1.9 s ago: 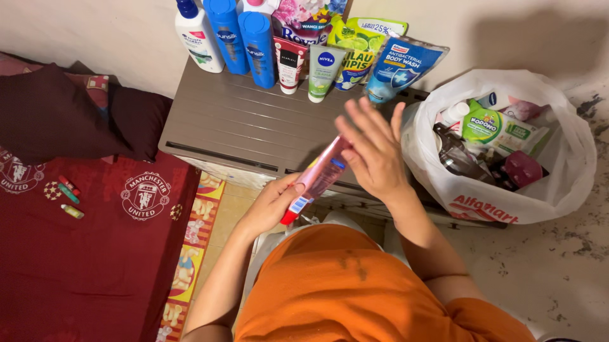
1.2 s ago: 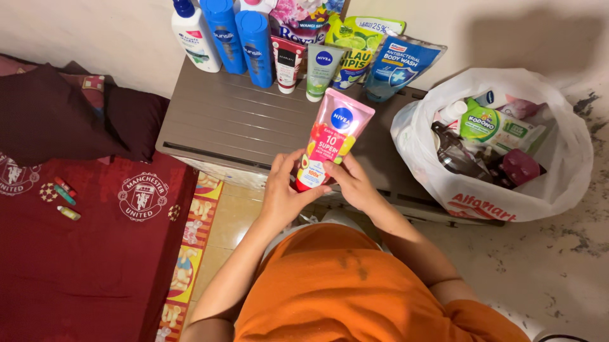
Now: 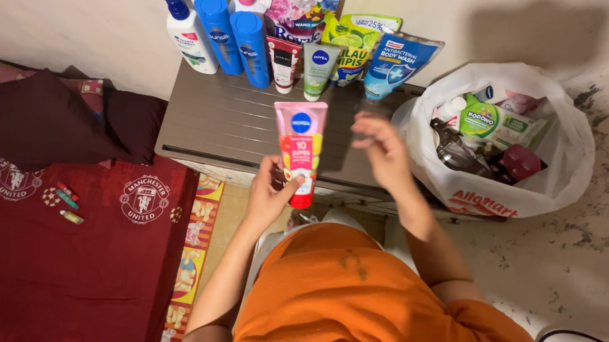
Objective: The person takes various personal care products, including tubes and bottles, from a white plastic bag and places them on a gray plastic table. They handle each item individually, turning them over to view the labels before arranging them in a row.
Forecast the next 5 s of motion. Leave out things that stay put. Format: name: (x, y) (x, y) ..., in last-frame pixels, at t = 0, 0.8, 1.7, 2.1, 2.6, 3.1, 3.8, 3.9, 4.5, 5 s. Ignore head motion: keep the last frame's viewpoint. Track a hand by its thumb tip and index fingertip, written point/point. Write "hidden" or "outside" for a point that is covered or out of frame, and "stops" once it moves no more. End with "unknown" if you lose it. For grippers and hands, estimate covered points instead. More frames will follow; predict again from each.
pink Nivea lotion tube: (301, 153) (288, 153) (296, 158) (309, 159) (346, 152) (363, 151) (411, 122) (411, 122) (355, 93) (346, 90)
left hand: (302, 180)/(287, 166) (273, 139)/(268, 133) (274, 126)/(273, 130) (267, 108)/(271, 126) (333, 117)/(323, 128) (328, 108)/(334, 111) (330, 100)/(305, 84) (329, 98)/(304, 83) (321, 104)/(300, 90) (322, 99)/(300, 87)
right hand: (365, 137)/(360, 122) (307, 194)/(309, 150) (317, 194)/(317, 153) (331, 192)/(329, 152) (362, 184)/(351, 142) (388, 180)/(375, 140) (414, 153)/(408, 139) (413, 151)/(408, 136) (344, 105)/(349, 92) (338, 99)/(344, 88)

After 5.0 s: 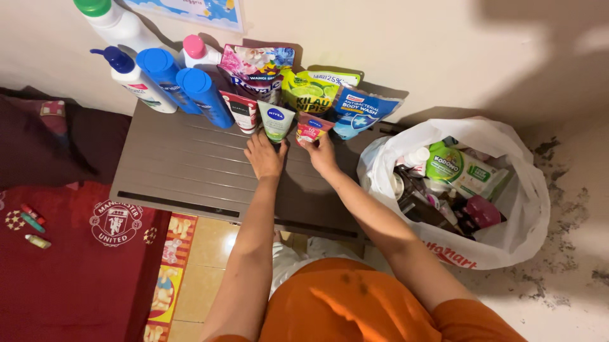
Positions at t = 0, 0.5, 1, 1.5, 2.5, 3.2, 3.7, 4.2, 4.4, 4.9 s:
pink Nivea lotion tube: (311, 129) (311, 130) (324, 126) stops
white Air Mawar rose water bottle: hidden hidden hidden hidden (524, 147) (554, 166) (438, 184) (418, 185) (416, 200) (375, 187)
left hand: (285, 139)/(262, 127) (286, 139)/(263, 128) (288, 138)/(265, 123) (356, 174)/(345, 150) (388, 167)/(381, 148) (398, 175)/(382, 147) (418, 196)/(421, 184) (396, 209)/(395, 175) (406, 225)/(400, 195) (318, 206)/(348, 184)
right hand: (302, 138)/(309, 127) (303, 141)/(311, 127) (313, 152)/(323, 124) (485, 169)/(507, 153) (514, 149)/(534, 139) (593, 162)/outside (466, 159)/(477, 133) (396, 185)/(409, 153) (437, 145)/(451, 114) (355, 257)/(343, 231)

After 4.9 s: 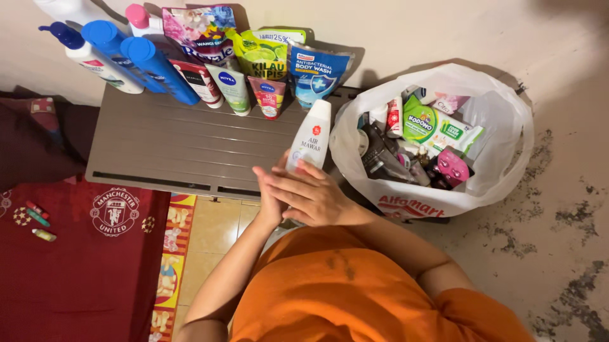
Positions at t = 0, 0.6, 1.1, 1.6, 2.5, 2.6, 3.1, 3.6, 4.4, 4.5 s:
white Air Mawar rose water bottle: (309, 147) (302, 168) (312, 157) (308, 191) (299, 186) (297, 185) (269, 162) (246, 151) (235, 151) (221, 147)
left hand: (254, 169)/(293, 151) (252, 194)/(294, 158) (345, 213)/(320, 156) (275, 131)/(267, 117) (273, 176)/(305, 172) (289, 188)/(300, 175) (266, 165)/(272, 154) (241, 155)/(232, 139) (225, 145)/(242, 138) (208, 142)/(224, 135)
right hand: (285, 215)/(271, 190) (330, 139)/(336, 96) (329, 125)/(308, 124) (319, 140)/(300, 144) (289, 145)/(282, 110) (312, 123)/(318, 82) (275, 175)/(278, 135) (274, 198)/(267, 165) (256, 169)/(247, 142) (257, 167)/(245, 153)

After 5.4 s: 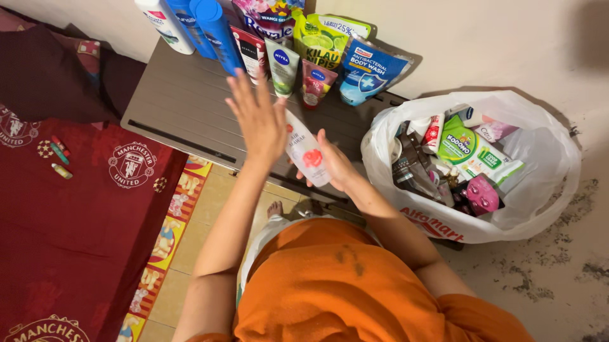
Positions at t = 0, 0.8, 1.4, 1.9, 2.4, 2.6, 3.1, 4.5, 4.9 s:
white Air Mawar rose water bottle: (304, 147) (307, 147) (313, 155) (315, 146) (319, 167) (321, 162) (341, 129) (327, 173) (293, 138)
left hand: (282, 97)/(255, 69) (286, 113)/(266, 80) (305, 141)/(300, 109) (363, 194)/(361, 157) (275, 130)/(245, 105) (301, 149)/(271, 119) (357, 201)/(337, 161) (304, 166)/(336, 178) (269, 152)/(310, 160)
right hand: (324, 132)/(295, 144) (332, 133)/(301, 142) (333, 143)/(306, 152) (344, 141)/(317, 143) (346, 152)/(312, 162) (343, 151)/(315, 160) (362, 129)/(340, 127) (329, 165)/(326, 121) (334, 209)/(314, 196)

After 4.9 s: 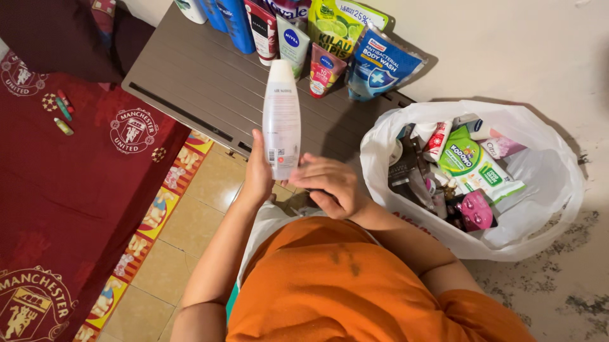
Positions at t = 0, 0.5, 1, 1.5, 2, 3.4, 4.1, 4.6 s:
white Air Mawar rose water bottle: (282, 120) (333, 163) (325, 151) (289, 114) (319, 144) (309, 129) (300, 116) (300, 114)
left hand: (255, 130)/(297, 144) (320, 175)/(329, 153) (298, 153)/(330, 173) (275, 138)/(281, 105) (320, 175)/(297, 134) (292, 162)/(295, 126) (291, 142)/(282, 111) (343, 159)/(322, 110)
right hand: (311, 194)/(293, 179) (354, 105)/(369, 59) (340, 129)/(357, 89) (305, 176)/(308, 150) (352, 121)/(347, 97) (312, 166)/(309, 122) (313, 158)/(310, 132) (340, 144)/(318, 144)

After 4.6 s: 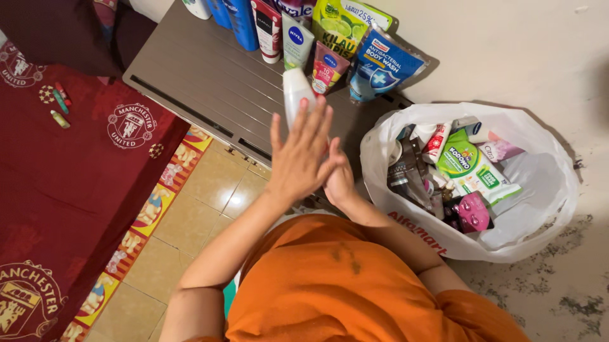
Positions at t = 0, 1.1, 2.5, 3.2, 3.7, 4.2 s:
white Air Mawar rose water bottle: (303, 112) (306, 118) (317, 126) (307, 135) (287, 125) (297, 126)
left hand: (345, 158)/(325, 108) (302, 133)/(281, 104) (293, 126)/(274, 87) (290, 115)/(283, 104) (304, 140)/(294, 120) (269, 136)/(309, 134)
right hand: (341, 143)/(319, 142) (337, 134)/(317, 139) (352, 138)/(319, 138) (341, 144)/(310, 144) (314, 163)/(310, 141) (285, 197)/(268, 191)

